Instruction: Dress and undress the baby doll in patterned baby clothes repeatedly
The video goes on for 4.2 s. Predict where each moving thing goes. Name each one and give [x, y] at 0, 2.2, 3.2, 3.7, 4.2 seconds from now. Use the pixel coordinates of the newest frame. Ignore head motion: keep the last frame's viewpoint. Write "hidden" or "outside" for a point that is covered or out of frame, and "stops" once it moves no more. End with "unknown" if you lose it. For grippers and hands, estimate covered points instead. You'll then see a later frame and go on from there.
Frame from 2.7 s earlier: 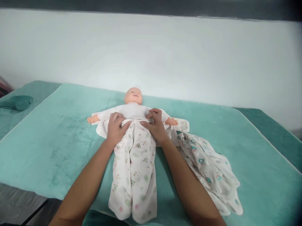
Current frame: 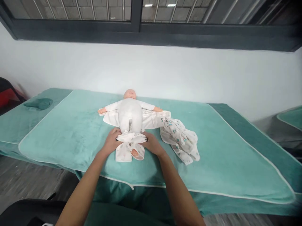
white patterned baby pants: [130, 145] [125, 153] [108, 141] [110, 143] [110, 143]
baby doll with white body: [130, 112] [130, 112] [130, 112] [133, 112] [95, 105]

